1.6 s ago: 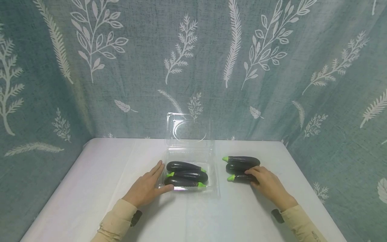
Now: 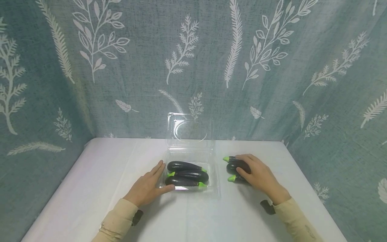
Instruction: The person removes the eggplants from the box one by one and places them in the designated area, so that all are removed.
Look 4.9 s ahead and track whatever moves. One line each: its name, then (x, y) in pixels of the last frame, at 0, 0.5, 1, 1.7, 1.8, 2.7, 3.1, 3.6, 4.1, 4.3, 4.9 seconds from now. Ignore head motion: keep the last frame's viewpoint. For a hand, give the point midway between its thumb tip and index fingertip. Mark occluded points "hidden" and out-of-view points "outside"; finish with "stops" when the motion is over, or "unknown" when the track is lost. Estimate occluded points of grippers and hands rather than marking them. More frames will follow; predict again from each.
dark purple eggplant with green stem: (186, 166) (186, 166) (186, 166) (186, 166) (186, 166) (186, 166) (186, 166) (186, 167) (186, 166) (186, 164) (188, 154)
right hand: (231, 162) (218, 154) (200, 148) (184, 146) (182, 148) (174, 156) (174, 159) (174, 162) (174, 163) (175, 161) (179, 152)

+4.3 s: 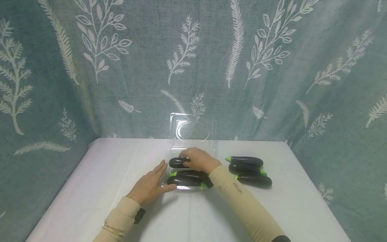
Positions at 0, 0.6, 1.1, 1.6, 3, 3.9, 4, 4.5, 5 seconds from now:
dark purple eggplant with green stem: (187, 163) (190, 154) (202, 145) (222, 151) (256, 182) (255, 187) stops
right hand: (177, 161) (181, 152) (194, 145) (213, 151) (244, 179) (243, 184) (243, 184) (245, 183) (244, 176)

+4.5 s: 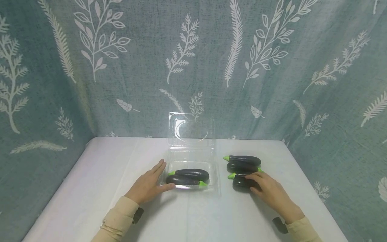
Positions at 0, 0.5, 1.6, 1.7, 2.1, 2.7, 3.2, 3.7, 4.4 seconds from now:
right hand: (243, 181) (242, 174) (211, 161) (208, 161) (198, 163) (191, 168) (188, 169) stops

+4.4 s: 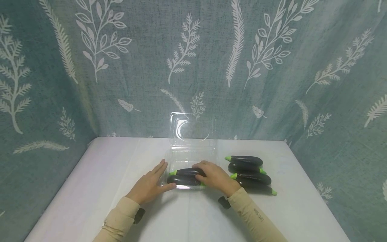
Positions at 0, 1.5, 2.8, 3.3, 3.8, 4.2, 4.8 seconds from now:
dark purple eggplant with green stem: (191, 173) (206, 156) (242, 162) (248, 170) (254, 182) (257, 190) (257, 194)
right hand: (189, 171) (206, 157) (242, 166) (248, 173) (255, 182) (258, 189) (259, 193)

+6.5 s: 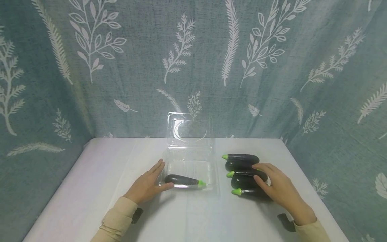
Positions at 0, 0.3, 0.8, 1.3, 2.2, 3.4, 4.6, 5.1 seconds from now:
dark purple eggplant with green stem: (184, 180) (184, 180) (184, 180) (184, 180) (184, 180) (184, 180) (185, 174) (185, 169)
right hand: (247, 171) (236, 166) (216, 161) (201, 159) (179, 166) (172, 177) (174, 172) (175, 168)

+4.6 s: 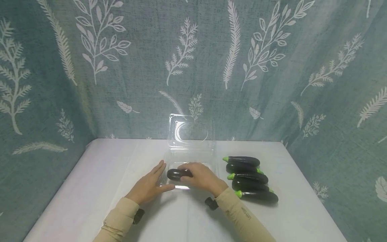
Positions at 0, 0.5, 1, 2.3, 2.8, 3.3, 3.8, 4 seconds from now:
dark purple eggplant with green stem: (186, 175) (186, 171) (190, 163) (230, 161) (247, 166) (257, 172) (260, 182) (258, 187)
right hand: (175, 173) (176, 169) (180, 162) (219, 158) (237, 163) (248, 170) (250, 180) (248, 185)

